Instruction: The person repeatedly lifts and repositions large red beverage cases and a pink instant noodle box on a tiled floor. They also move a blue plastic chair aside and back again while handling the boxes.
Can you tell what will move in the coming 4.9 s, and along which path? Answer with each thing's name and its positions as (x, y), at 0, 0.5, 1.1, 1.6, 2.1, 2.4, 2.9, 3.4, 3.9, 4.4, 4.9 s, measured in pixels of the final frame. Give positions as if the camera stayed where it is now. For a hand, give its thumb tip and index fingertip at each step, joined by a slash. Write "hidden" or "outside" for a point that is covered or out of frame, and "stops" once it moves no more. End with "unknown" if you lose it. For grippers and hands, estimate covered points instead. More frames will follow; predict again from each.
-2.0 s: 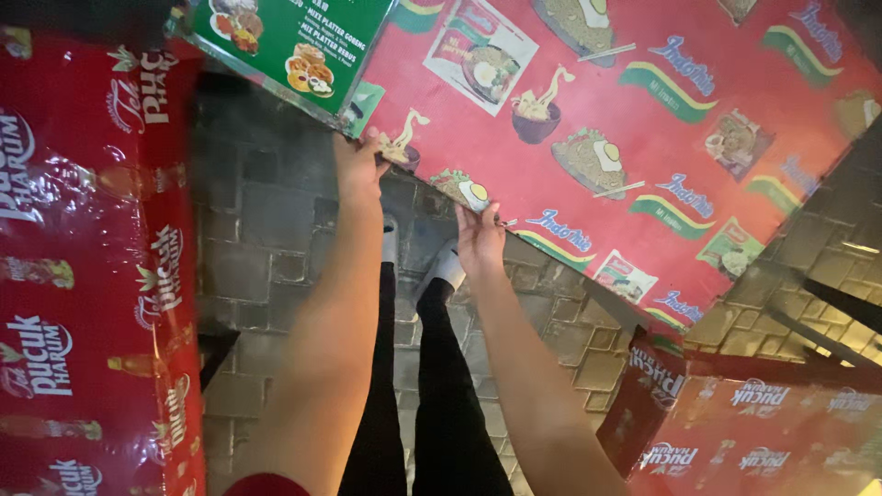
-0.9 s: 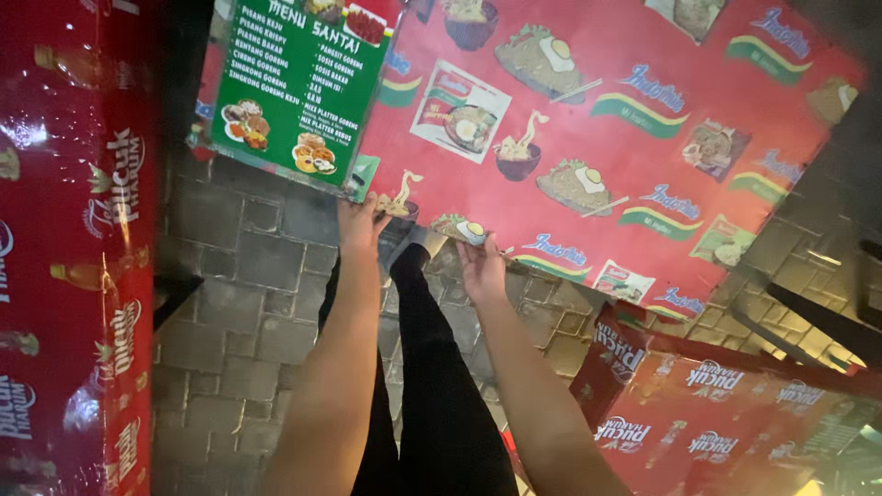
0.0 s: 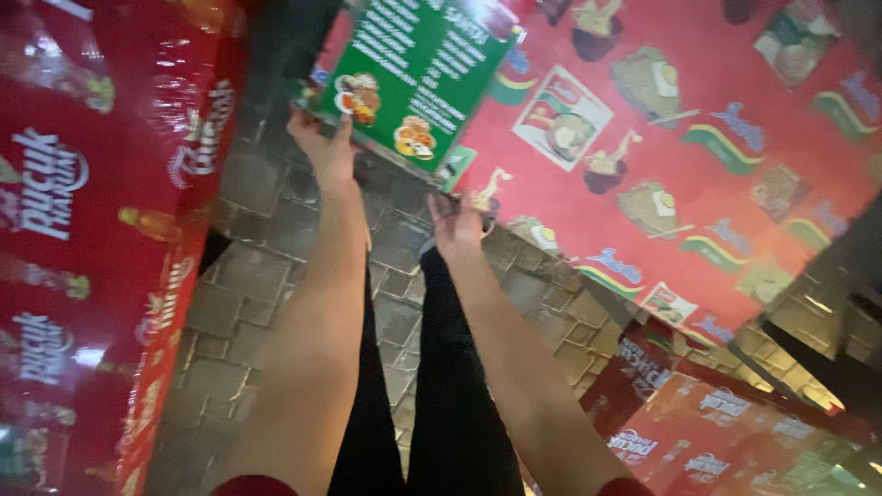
pink Indomie-print table: (634, 117) (630, 120) (623, 115) (577, 122) (576, 118) (580, 117) (586, 110) (583, 102) (580, 101) (572, 113) (573, 120)
left hand: (350, 119)/(307, 107) (352, 113)/(327, 89) (325, 123)/(307, 112) (288, 151)/(273, 139) (292, 150)/(238, 124) (344, 175)/(299, 156) (373, 178)/(354, 169) (378, 172)/(364, 167) (377, 177)/(360, 172) (358, 198)/(345, 196) (362, 197)/(350, 192)
right hand: (473, 187)/(459, 181) (482, 192)/(469, 187) (471, 205)/(463, 196) (435, 215)/(428, 213) (429, 207)/(420, 209) (435, 219)/(429, 224) (450, 233)/(437, 181) (455, 205)/(440, 174) (454, 212)/(438, 176) (445, 228)/(421, 192) (468, 253)/(475, 253)

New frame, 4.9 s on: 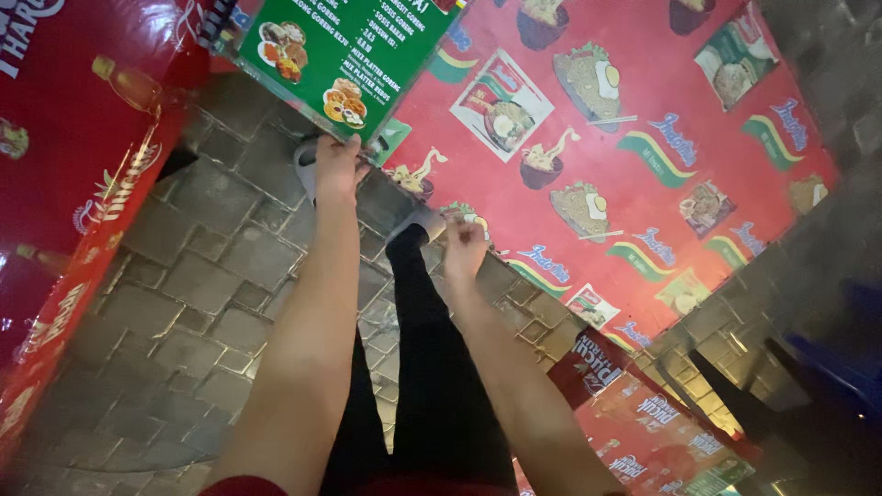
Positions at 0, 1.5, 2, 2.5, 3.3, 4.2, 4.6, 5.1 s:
pink Indomie-print table: (579, 110) (538, 139) (575, 139) stops
red Teh Pucuk-print table: (648, 441) (648, 441) (648, 441) (648, 441) (648, 441) (648, 441) (648, 441) (596, 468)
left hand: (356, 140)/(345, 133) (326, 156)/(318, 152) (412, 225)/(408, 225) (506, 299)/(504, 295) (589, 459)/(587, 452) (572, 453)/(572, 448) (559, 423)/(574, 405) (546, 401)/(551, 381)
right hand: (450, 220)/(456, 222) (457, 243)/(448, 234) (474, 292)/(472, 288) (545, 372)/(544, 365) (576, 495)/(577, 489) (540, 488)/(539, 483) (519, 460)/(509, 455) (505, 447)/(489, 438)

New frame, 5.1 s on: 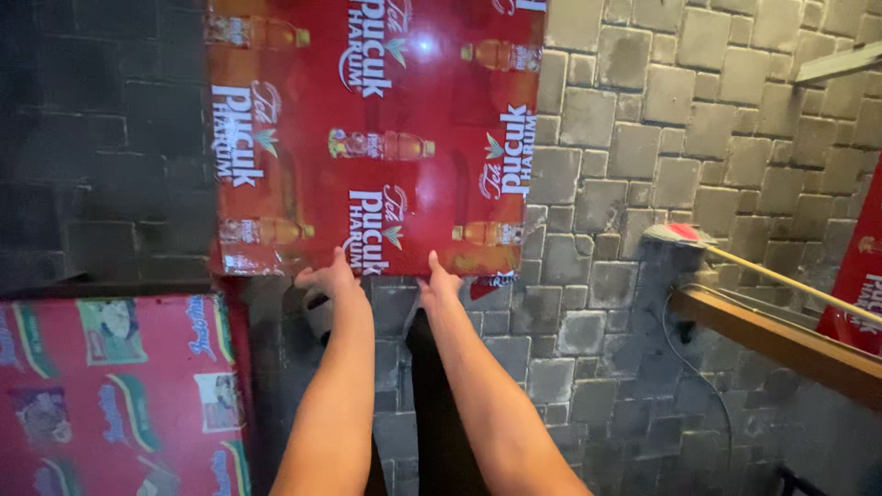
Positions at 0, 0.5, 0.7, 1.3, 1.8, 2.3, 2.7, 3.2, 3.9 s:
pink Indomie-print table: (117, 406) (117, 406) (117, 406) (117, 406) (117, 406) (117, 406) (117, 406) (117, 406) (191, 441)
red Teh Pucuk-print table: (379, 76) (381, 82) (393, 85) (420, 96) (384, 34) stops
left hand: (340, 244)/(311, 263) (354, 238)/(325, 256) (372, 226)/(349, 241) (422, 211)/(400, 223) (431, 213)/(414, 213) (306, 265)/(307, 260) (217, 389)/(219, 382) outside outside
right hand: (433, 244)/(449, 247) (441, 253)/(463, 247) (462, 243)/(474, 248) (496, 231)/(508, 237) (469, 221)/(478, 213) (352, 240)/(348, 233) (239, 350)/(234, 342) (225, 471)/(222, 463) (243, 451)/(249, 433)

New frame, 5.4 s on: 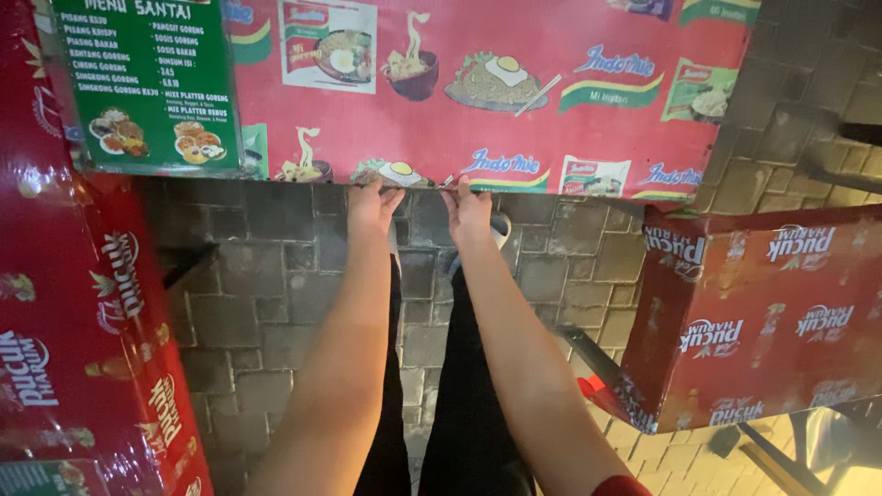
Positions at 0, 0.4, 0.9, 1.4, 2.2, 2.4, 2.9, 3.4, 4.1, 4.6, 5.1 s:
pink Indomie-print table: (413, 62) (414, 50) (433, 21) (429, 12) (433, 16) (430, 17) (427, 28) (412, 65) (413, 92) (422, 93) (417, 105)
left hand: (378, 169)/(371, 162) (340, 163)/(314, 169) (258, 158)/(245, 160) (253, 161)/(233, 151) (279, 199)/(264, 193) (269, 192)/(264, 183) (305, 191)/(258, 203) (459, 177)/(429, 164) (561, 186)/(512, 186) (535, 187)/(513, 189) (512, 215)/(490, 216)
right hand: (462, 171)/(471, 163) (441, 165)/(439, 162) (348, 162)/(347, 160) (333, 159)/(333, 152) (351, 190)/(351, 182) (348, 188)/(347, 180) (391, 183)/(386, 184) (510, 186)/(499, 191) (606, 189)/(602, 189) (596, 198)/(600, 191) (576, 230)/(582, 219)

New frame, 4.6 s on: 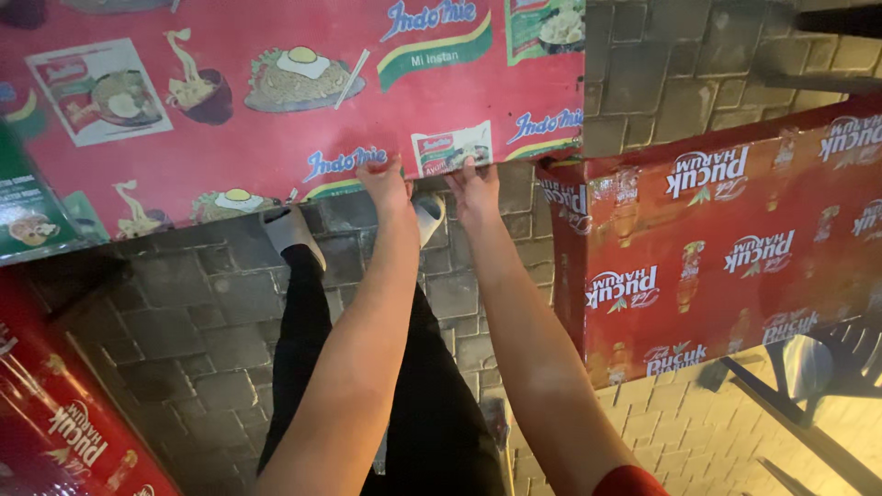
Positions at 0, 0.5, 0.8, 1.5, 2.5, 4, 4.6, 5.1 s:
pink Indomie-print table: (234, 69) (226, 83) (223, 97) (215, 92) (185, 9) stops
left hand: (396, 151)/(375, 157) (381, 186)/(359, 191) (379, 195)/(362, 196) (314, 192)/(297, 195) (104, 224)/(108, 223) (412, 381)/(410, 372) (521, 455)/(523, 449) (550, 485)/(553, 478)
right hand: (467, 153)/(475, 143) (450, 191)/(462, 178) (445, 200)/(457, 187) (367, 205)/(363, 212) (216, 217)/(220, 214) (473, 426)/(473, 421) (531, 494)/(531, 488) outside

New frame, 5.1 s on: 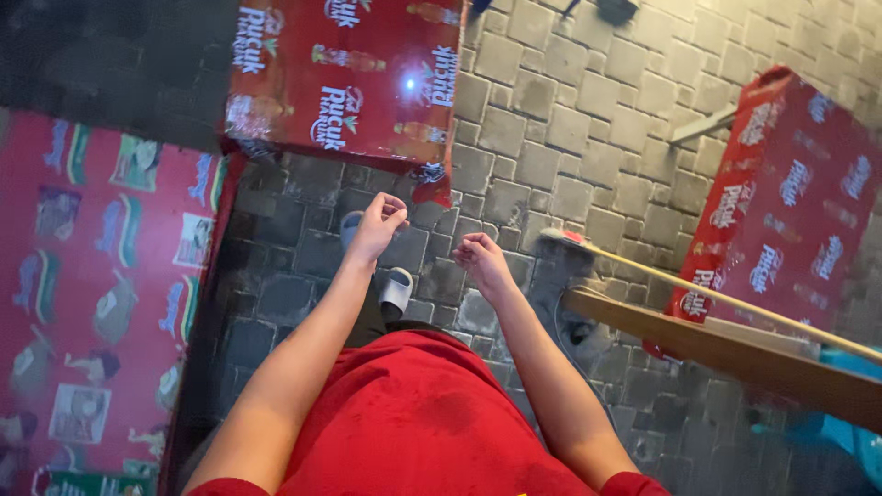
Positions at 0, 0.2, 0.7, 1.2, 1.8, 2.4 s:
left hand: (405, 213)/(403, 209) (419, 198)/(417, 194) (431, 157)/(429, 152) (435, 129)/(433, 123) (479, 94)/(478, 92) (484, 92)/(480, 88)
right hand: (468, 241)/(466, 240) (477, 235)/(476, 232) (482, 196)/(483, 193) (483, 165)/(480, 166) (531, 121)/(529, 126) (531, 84)/(528, 83)

